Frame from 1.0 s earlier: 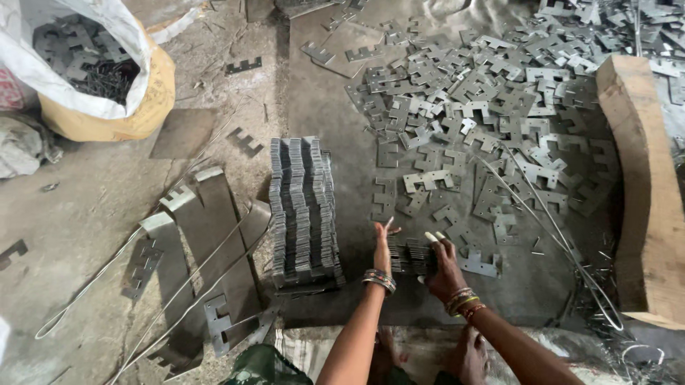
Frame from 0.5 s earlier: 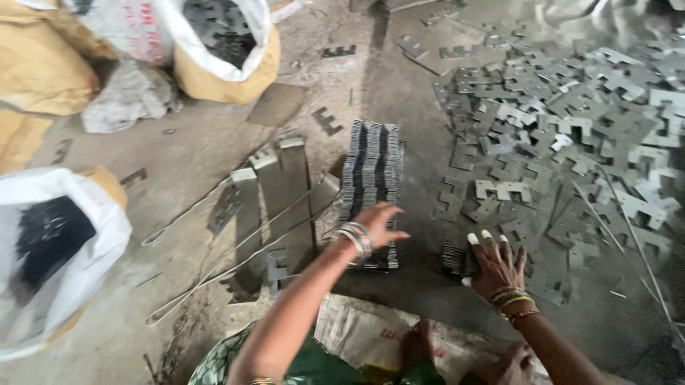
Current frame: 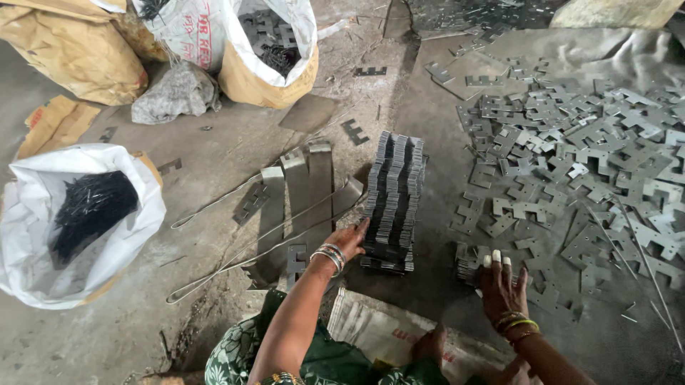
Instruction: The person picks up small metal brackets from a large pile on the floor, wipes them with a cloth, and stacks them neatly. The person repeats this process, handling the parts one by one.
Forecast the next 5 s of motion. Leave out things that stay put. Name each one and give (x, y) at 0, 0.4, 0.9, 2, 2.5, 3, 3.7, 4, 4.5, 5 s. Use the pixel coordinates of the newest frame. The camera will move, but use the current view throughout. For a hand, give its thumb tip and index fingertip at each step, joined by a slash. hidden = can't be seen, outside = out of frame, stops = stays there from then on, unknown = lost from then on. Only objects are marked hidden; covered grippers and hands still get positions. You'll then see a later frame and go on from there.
small stack of E-shaped metal plates: (472, 263) (476, 264) (477, 267) (378, 245) (394, 247) hidden hidden hidden hidden hidden
shiny E-shaped metal plate: hidden hidden hidden hidden (403, 221) (395, 239) (407, 214) (412, 213) (414, 219) (414, 220)
left hand: (364, 254)/(367, 218) (365, 252)/(373, 213) (350, 251)/(367, 222) (359, 236)/(360, 221) (365, 229)/(364, 226) (377, 226)/(377, 225) (386, 229)/(376, 221) (381, 225)/(377, 228) (380, 222)/(376, 224) (375, 227)/(375, 223)
right hand: (486, 286)/(488, 262) (489, 289)/(490, 268) (488, 286)/(486, 271) (388, 256)/(385, 239) (412, 224)/(409, 213) (399, 243)/(399, 228) (409, 235)/(412, 215) (418, 233)/(421, 209) (421, 232)/(438, 206) (413, 237)/(422, 221)

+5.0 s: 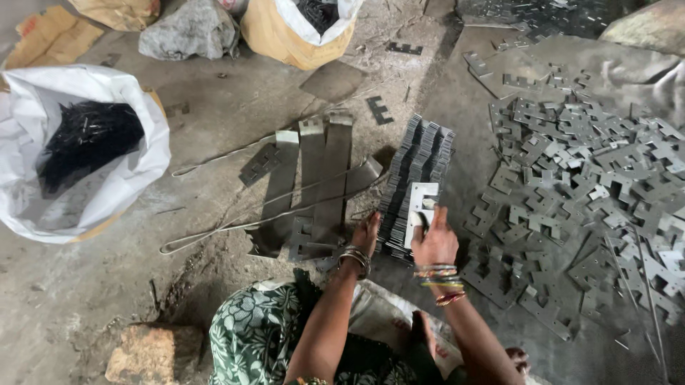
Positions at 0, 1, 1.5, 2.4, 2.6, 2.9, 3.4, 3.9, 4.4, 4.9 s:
shiny E-shaped metal plate: (421, 212) (452, 231) (421, 207) (395, 222) (395, 209) (391, 227) (516, 290) hidden hidden hidden
left hand: (379, 212)/(378, 208) (381, 214)/(376, 206) (381, 212)/(377, 208) (372, 217)/(372, 210) (364, 216)/(366, 208) (363, 221)/(367, 202) (384, 188)/(376, 181) (463, 254)/(459, 248) (467, 276)/(462, 276) (457, 258)/(454, 264)
right hand: (417, 229)/(429, 215) (443, 236)/(466, 219) (412, 241)/(429, 217) (395, 246)/(409, 221) (390, 241)/(411, 215) (397, 243)/(406, 224) (530, 297)/(530, 288) (517, 304)/(520, 292) (512, 305)/(512, 294) (511, 273)/(519, 271)

